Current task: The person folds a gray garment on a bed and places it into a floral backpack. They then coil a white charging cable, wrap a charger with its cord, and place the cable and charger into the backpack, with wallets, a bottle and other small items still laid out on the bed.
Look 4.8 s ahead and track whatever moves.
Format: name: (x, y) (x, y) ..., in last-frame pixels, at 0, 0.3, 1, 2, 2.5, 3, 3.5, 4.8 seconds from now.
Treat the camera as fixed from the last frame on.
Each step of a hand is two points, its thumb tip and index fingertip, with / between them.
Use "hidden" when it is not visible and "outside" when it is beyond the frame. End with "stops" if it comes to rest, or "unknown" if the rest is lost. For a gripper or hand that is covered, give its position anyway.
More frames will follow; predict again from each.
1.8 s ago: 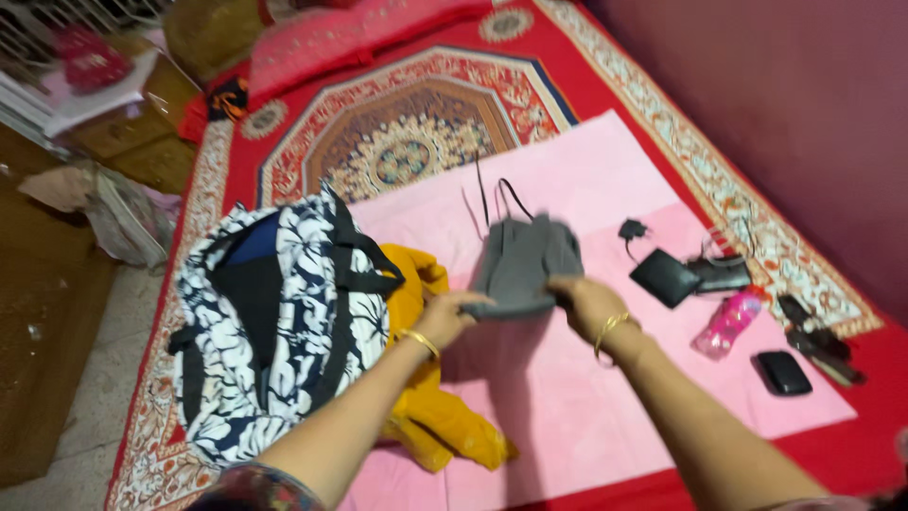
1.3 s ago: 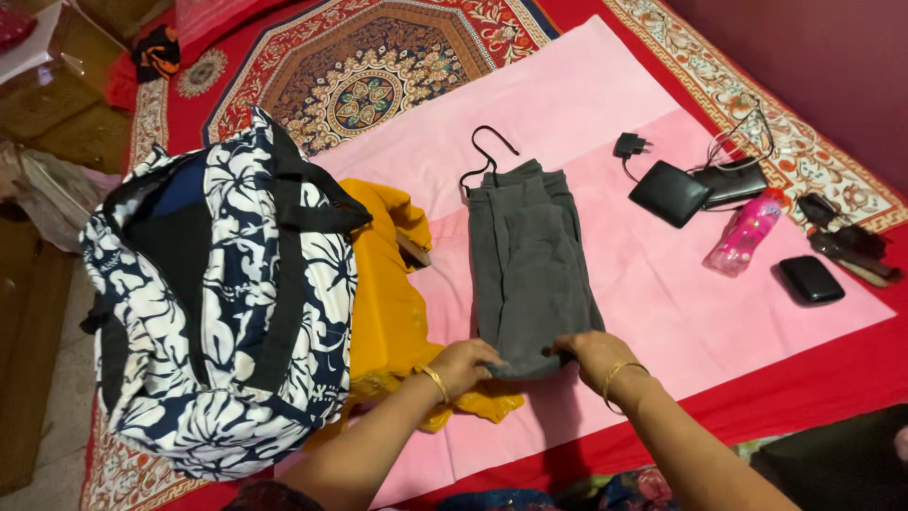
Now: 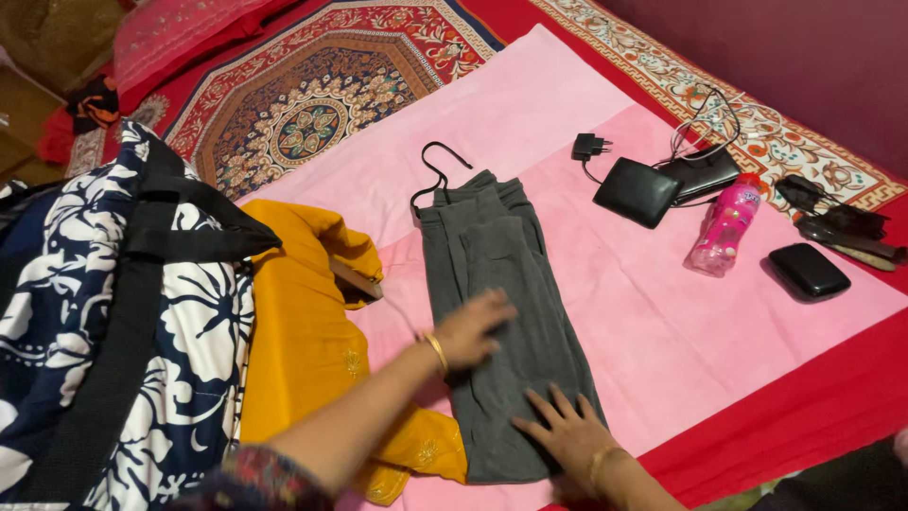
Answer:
gray drawstring garment: (508, 329) (506, 312) (517, 332) (521, 350) (530, 347) (542, 366) (542, 371) (545, 397)
left hand: (500, 348)/(518, 305) (522, 464)/(523, 397) (462, 326)/(486, 334) (486, 400)/(492, 401) (521, 483)/(525, 399) (486, 394)/(494, 379) (497, 388)/(494, 362) (546, 249)/(530, 232)
right hand: (557, 481)/(523, 422) (555, 425)/(543, 406) (566, 392)/(575, 375) (557, 439)/(553, 371) (578, 428)/(558, 403) (571, 339)/(579, 333) (584, 374)/(602, 361) (595, 389)/(607, 346)

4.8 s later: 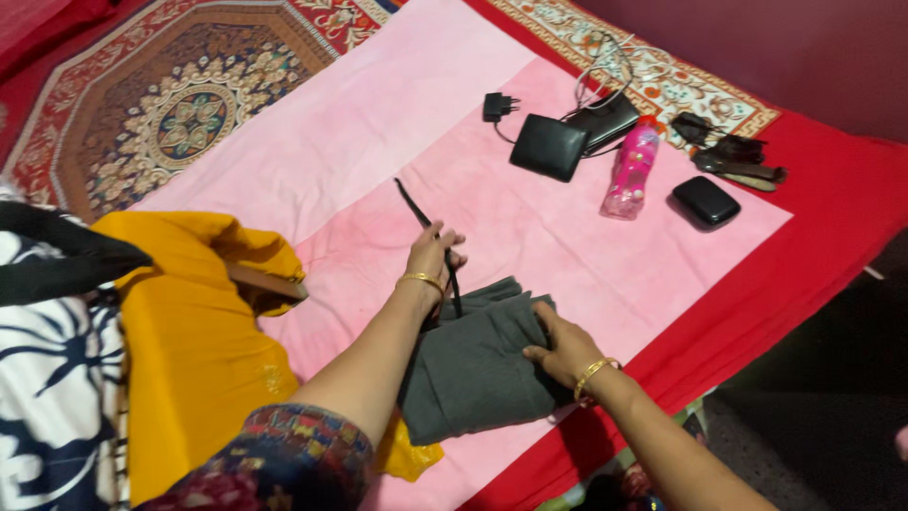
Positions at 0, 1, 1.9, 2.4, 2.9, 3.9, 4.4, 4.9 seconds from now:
gray drawstring garment: (480, 369) (482, 372) (479, 344) (486, 363) (468, 261) (386, 132) outside (402, 34)
left hand: (459, 222)/(443, 208) (454, 332)/(482, 355) (443, 343)/(402, 350) (454, 351)/(466, 358) (343, 251)/(405, 244) (384, 142)/(401, 144) outside (276, 140)/(341, 81)
right hand: (525, 352)/(531, 308) (520, 365)/(510, 342) (508, 301)/(545, 274) (516, 326)/(524, 339) (528, 208)/(513, 212) outside outside (62, 110)/outside

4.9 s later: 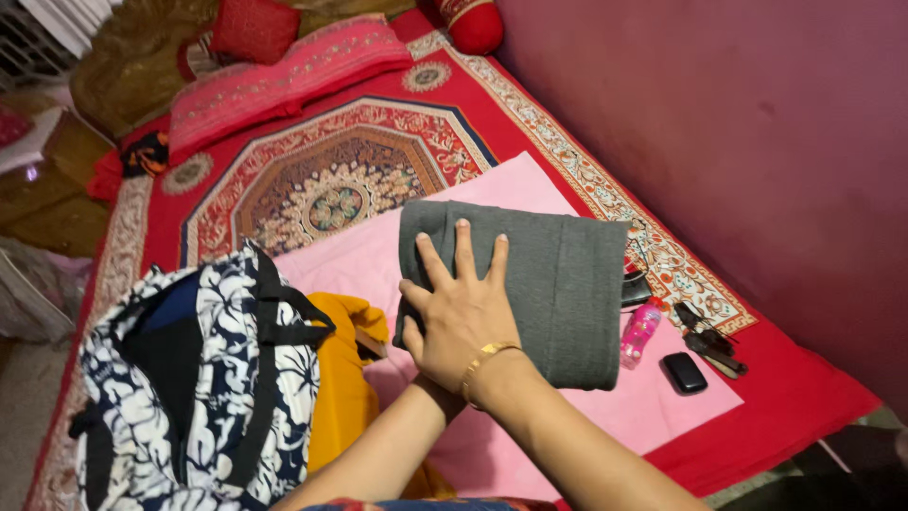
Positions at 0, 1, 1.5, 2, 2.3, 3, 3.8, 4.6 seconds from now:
gray drawstring garment: (514, 294) (470, 292) (482, 295) (440, 305) (420, 320) (284, 396) (218, 392) (225, 397)
left hand: (440, 310)/(474, 281) (489, 295)/(496, 252) (438, 300)/(469, 262) (411, 309)/(450, 285) (366, 320)/(412, 301) (229, 395)/(256, 377) (156, 394)/(193, 396) (175, 404)/(196, 410)
right hand: (407, 328)/(402, 284) (444, 287)/(474, 218) (384, 321)/(396, 250) (490, 246)/(566, 201) (477, 293)/(459, 302) (309, 368)/(333, 346) (253, 369)/(290, 341) (178, 508)/(139, 432)

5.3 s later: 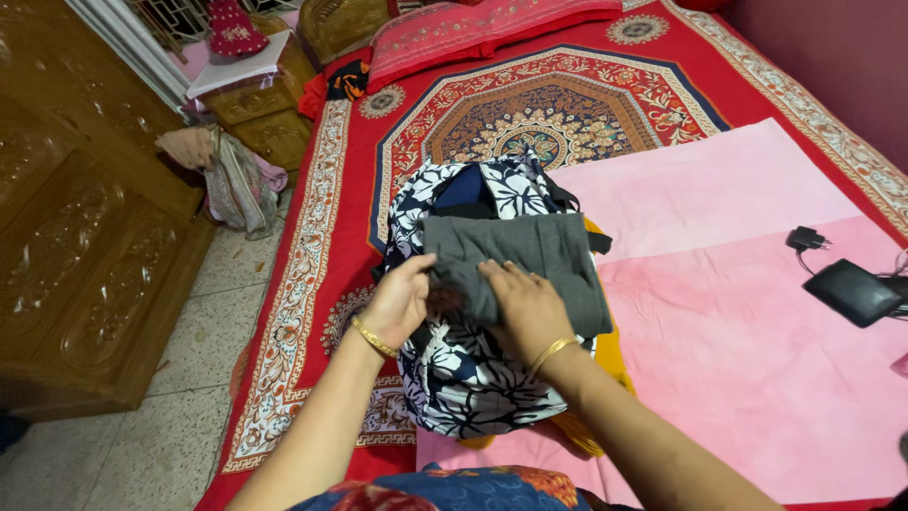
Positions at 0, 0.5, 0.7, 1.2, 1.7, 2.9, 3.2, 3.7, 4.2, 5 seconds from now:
gray drawstring garment: (516, 275) (504, 276) (503, 274) (505, 279) (506, 277) (498, 284) (495, 280) (484, 286) (464, 279) (451, 272)
left hand: (430, 261)/(453, 273) (449, 330)/(452, 318) (454, 326)/(449, 311) (425, 344)/(430, 333) (436, 352)/(459, 335) (452, 305)/(448, 306) (446, 300)/(444, 303) (529, 377)/(514, 272) (481, 302)/(442, 269) (434, 288)/(423, 267)
right hand: (491, 323)/(483, 263) (491, 338)/(473, 283) (484, 346)/(471, 286) (489, 343)/(472, 288) (484, 322)/(482, 276) (467, 350)/(437, 323) (464, 341)/(453, 314) (526, 275)/(545, 273) (521, 265)/(517, 253) (502, 302)/(533, 300)

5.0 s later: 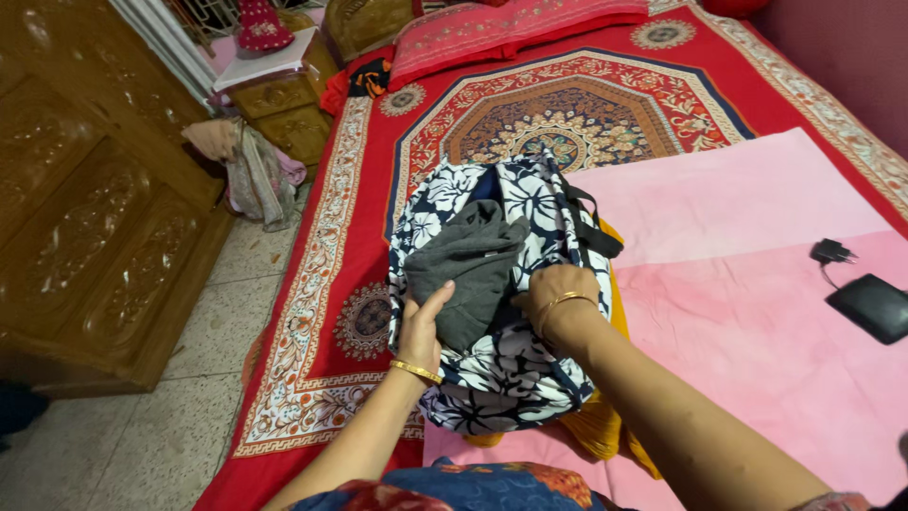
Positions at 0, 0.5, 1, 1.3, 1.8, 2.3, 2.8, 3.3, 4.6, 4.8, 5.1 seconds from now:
gray drawstring garment: (465, 271) (468, 273) (480, 270) (478, 267) (469, 272) (467, 276) (464, 277) (477, 291) (499, 306) stops
left hand: (448, 287)/(438, 266) (453, 289)/(440, 262) (508, 324)/(509, 269) (508, 326)/(527, 279) (528, 301)/(544, 283) (534, 288)/(538, 246) (455, 247)/(421, 254) (485, 205)/(463, 236) (474, 284)/(445, 235) (438, 273)/(388, 243) (422, 254)/(409, 259)
right hand: (516, 304)/(546, 303) (524, 296)/(541, 301) (544, 273)/(552, 280) (544, 261)/(562, 252) (542, 264)/(562, 260) (537, 268)/(550, 260) (484, 289)/(477, 274) (502, 322)/(480, 295) (540, 284)/(582, 246) (537, 269)/(573, 244) (533, 251)/(550, 261)

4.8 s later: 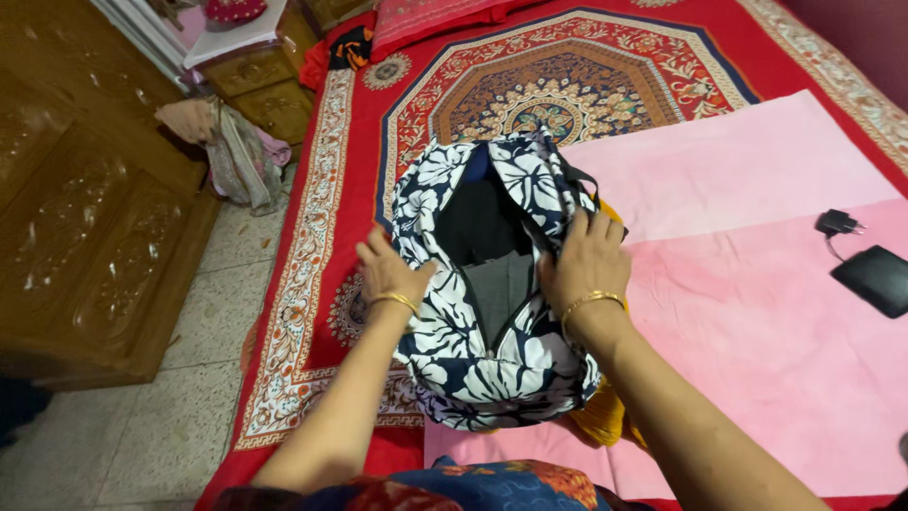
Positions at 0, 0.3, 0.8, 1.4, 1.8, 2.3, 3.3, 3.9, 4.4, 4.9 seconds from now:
navy and white floral backpack: (494, 284) (497, 284) (496, 275) (521, 275) (488, 260) (494, 272) (492, 274) (483, 277) (490, 273) (487, 282)
left hand: (434, 261)/(379, 230) (415, 241)/(402, 246) (422, 195)/(436, 211) (406, 210)/(424, 218) (352, 148)/(384, 143) (371, 197)/(394, 207) (392, 272)/(398, 270) (386, 265)/(388, 268) (463, 248)/(438, 213) (399, 277)/(394, 245)
right hand: (539, 255)/(576, 226) (533, 234)/(551, 243) (467, 196)/(486, 214) (462, 231)/(481, 223) (467, 144)/(495, 141) (477, 166)/(464, 166) (527, 235)/(571, 205) (525, 235)/(568, 209) (515, 242)/(531, 224) (574, 215)/(595, 200)

